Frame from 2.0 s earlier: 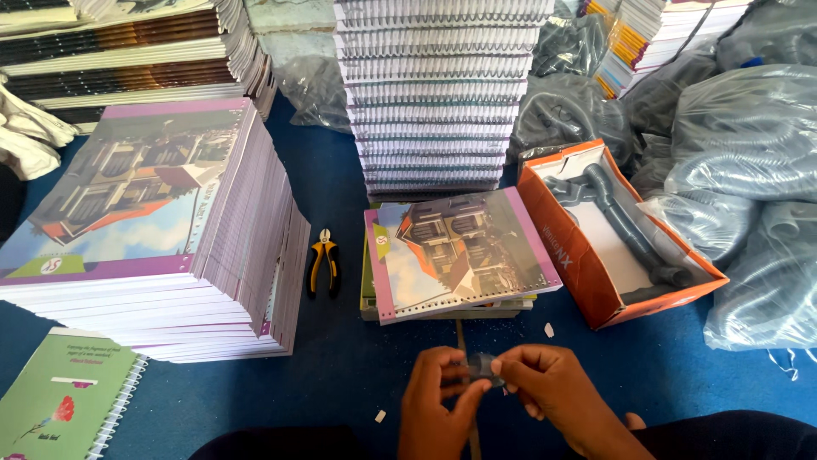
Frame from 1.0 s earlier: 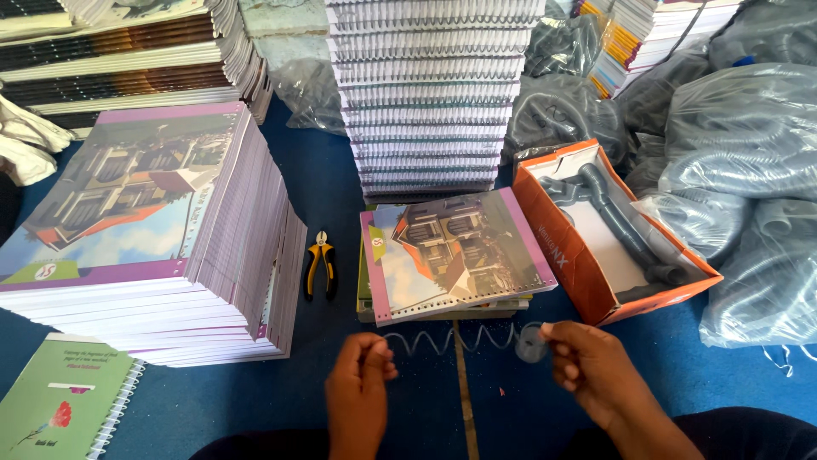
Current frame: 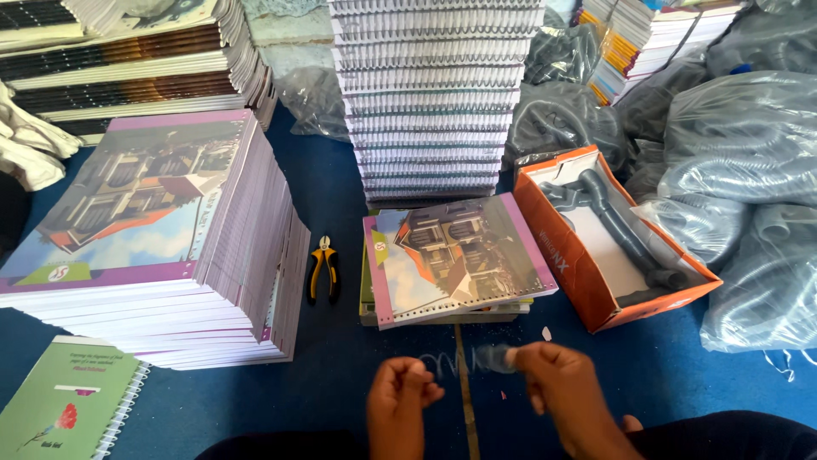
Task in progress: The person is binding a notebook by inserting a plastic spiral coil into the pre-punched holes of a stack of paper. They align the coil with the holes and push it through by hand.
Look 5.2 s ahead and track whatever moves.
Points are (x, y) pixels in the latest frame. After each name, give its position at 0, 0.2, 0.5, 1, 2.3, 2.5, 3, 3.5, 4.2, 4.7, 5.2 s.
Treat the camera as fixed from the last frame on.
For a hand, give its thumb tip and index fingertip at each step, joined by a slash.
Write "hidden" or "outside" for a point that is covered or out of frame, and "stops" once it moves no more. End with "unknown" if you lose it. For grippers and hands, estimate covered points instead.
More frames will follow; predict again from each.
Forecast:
dark plastic spiral coil: (483, 360) (473, 371) (481, 374) (461, 363) (360, 361) (348, 357) (332, 346) (335, 342) (330, 364) stops
left hand: (419, 365)/(420, 365) (433, 366)/(432, 361) (453, 366)/(458, 356) (432, 365)/(436, 357) (362, 383)/(356, 349) (354, 378)/(349, 343) (349, 347)/(357, 330) (344, 334)/(353, 323) (350, 332)/(363, 333) (346, 324)/(359, 340) (343, 323)/(359, 337)
right hand: (515, 356)/(516, 371) (492, 372)/(495, 386) (463, 401)/(458, 390) (482, 361)/(484, 383) (394, 371)/(393, 363) (382, 365)/(378, 365) (373, 343)/(365, 348) (368, 333)/(359, 341) (369, 330)/(362, 340) (368, 328)/(364, 342) (375, 330)/(359, 345)

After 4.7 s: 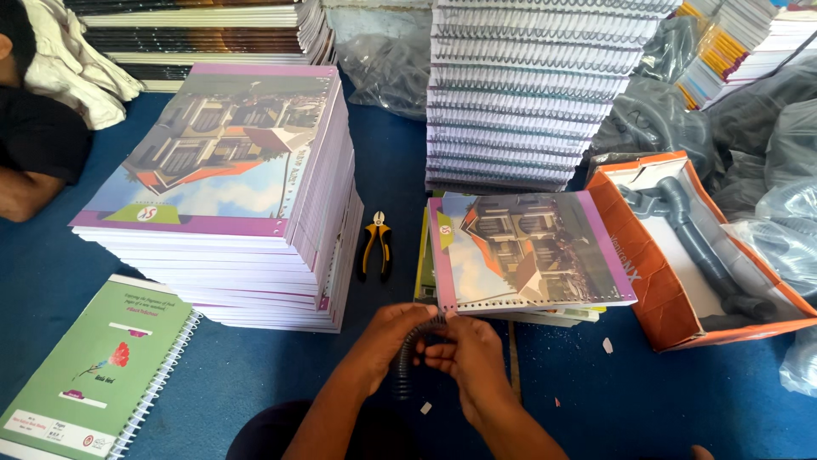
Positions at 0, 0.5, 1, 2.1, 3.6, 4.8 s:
dark plastic spiral coil: (407, 348) (409, 347) (410, 347) (419, 320) stops
left hand: (432, 307)/(440, 325) (430, 306)/(441, 322) (431, 305)/(443, 322) (427, 331)/(422, 298) (435, 328)/(428, 299) (435, 338)/(423, 291)

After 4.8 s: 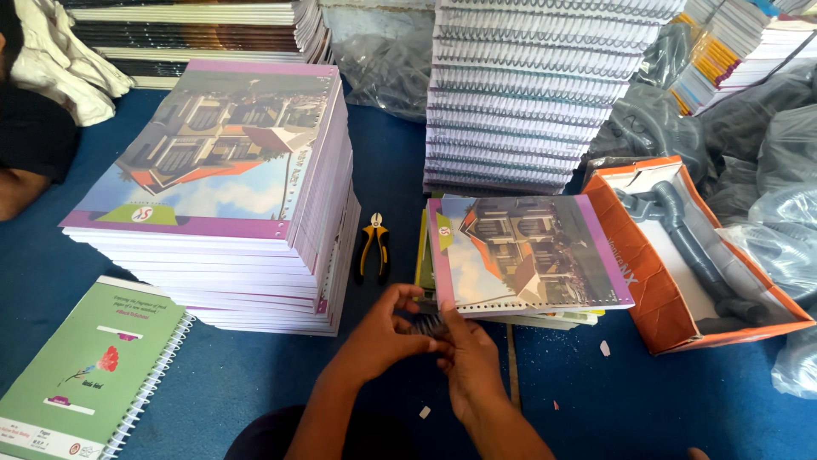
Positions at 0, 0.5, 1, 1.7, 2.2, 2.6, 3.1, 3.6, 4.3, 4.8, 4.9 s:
left hand: (435, 340)/(423, 292) (434, 334)/(423, 294) (432, 334)/(424, 295) (431, 317)/(422, 298) (427, 321)/(421, 296) (433, 330)/(424, 293) (433, 324)/(425, 301) (433, 326)/(427, 307) stops
right hand: (448, 307)/(446, 322) (450, 306)/(442, 322) (460, 307)/(443, 324) (455, 305)/(444, 311) (454, 307)/(446, 312) (464, 307)/(447, 317) (464, 310)/(444, 317) (464, 301)/(447, 318) (460, 305)/(453, 316) (464, 300)/(457, 316) (467, 298)/(453, 319)

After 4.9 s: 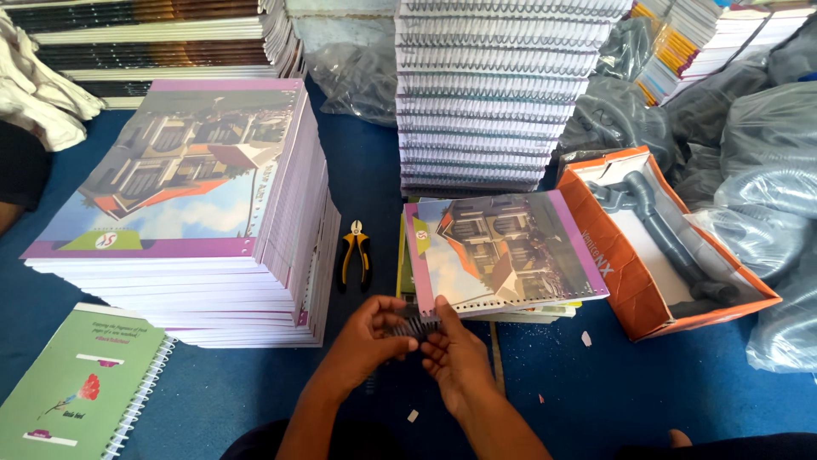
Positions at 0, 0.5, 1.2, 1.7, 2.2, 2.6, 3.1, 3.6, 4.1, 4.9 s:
left hand: (413, 338)/(406, 306) (411, 335)/(401, 303) (410, 323)/(406, 323) (414, 335)/(402, 302) (414, 342)/(402, 301) (412, 334)/(401, 300) (418, 345)/(407, 307) (414, 333)/(404, 306) (417, 343)/(407, 303) (416, 340)/(404, 297)
right hand: (443, 303)/(432, 324) (436, 309)/(431, 322) (451, 303)/(429, 318) (445, 306)/(439, 317) (445, 306)/(437, 322) (439, 310)/(437, 321) (460, 306)/(438, 314) (458, 300)/(440, 320) (446, 307)/(438, 320) (446, 306)/(436, 323)

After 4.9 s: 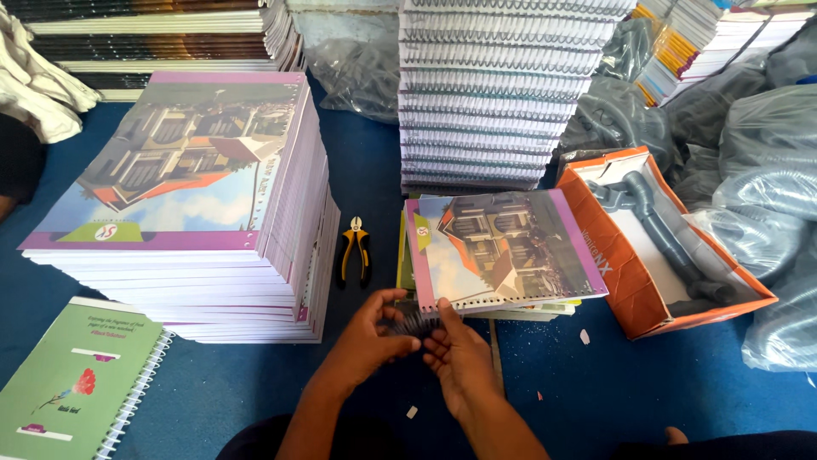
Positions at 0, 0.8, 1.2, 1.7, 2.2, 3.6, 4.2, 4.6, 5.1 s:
left hand: (417, 336)/(404, 293) (413, 333)/(405, 296) (418, 335)/(406, 296) (416, 336)/(408, 300) (412, 319)/(404, 300) (403, 317)/(394, 295) (404, 330)/(401, 304) (401, 310)/(400, 306) (399, 312)/(394, 300)
right hand: (446, 303)/(436, 320) (465, 298)/(449, 313) (468, 295)/(450, 313) (459, 302)/(451, 308) (457, 301)/(448, 304) (477, 300)/(460, 307) (463, 298)/(442, 316) (462, 306)/(451, 305) (453, 307)/(450, 302)

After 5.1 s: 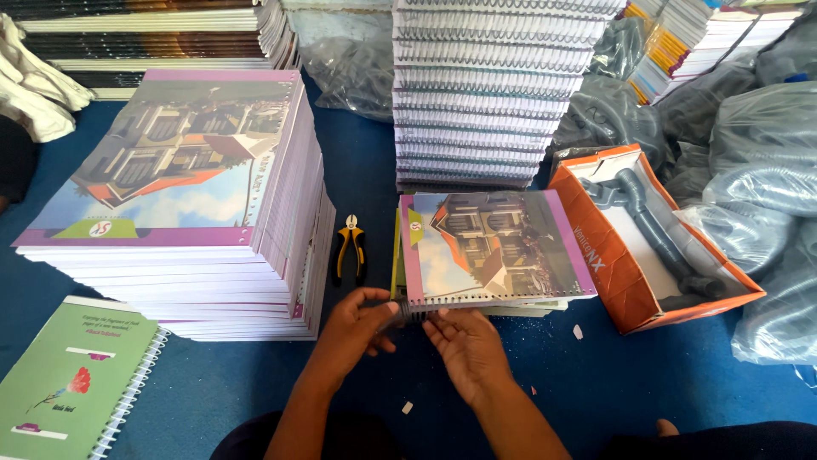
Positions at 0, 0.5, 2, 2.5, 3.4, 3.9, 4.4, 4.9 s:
left hand: (395, 310)/(390, 298) (390, 301)/(392, 299) (406, 333)/(396, 301) (404, 312)/(399, 305) (401, 313)/(397, 306) stops
right hand: (448, 304)/(445, 299) (442, 305)/(442, 299) (473, 295)/(449, 307) (465, 297)/(453, 298) (454, 303)/(453, 301) (451, 306)/(449, 306) (452, 301)/(449, 313) (475, 306)/(470, 314)

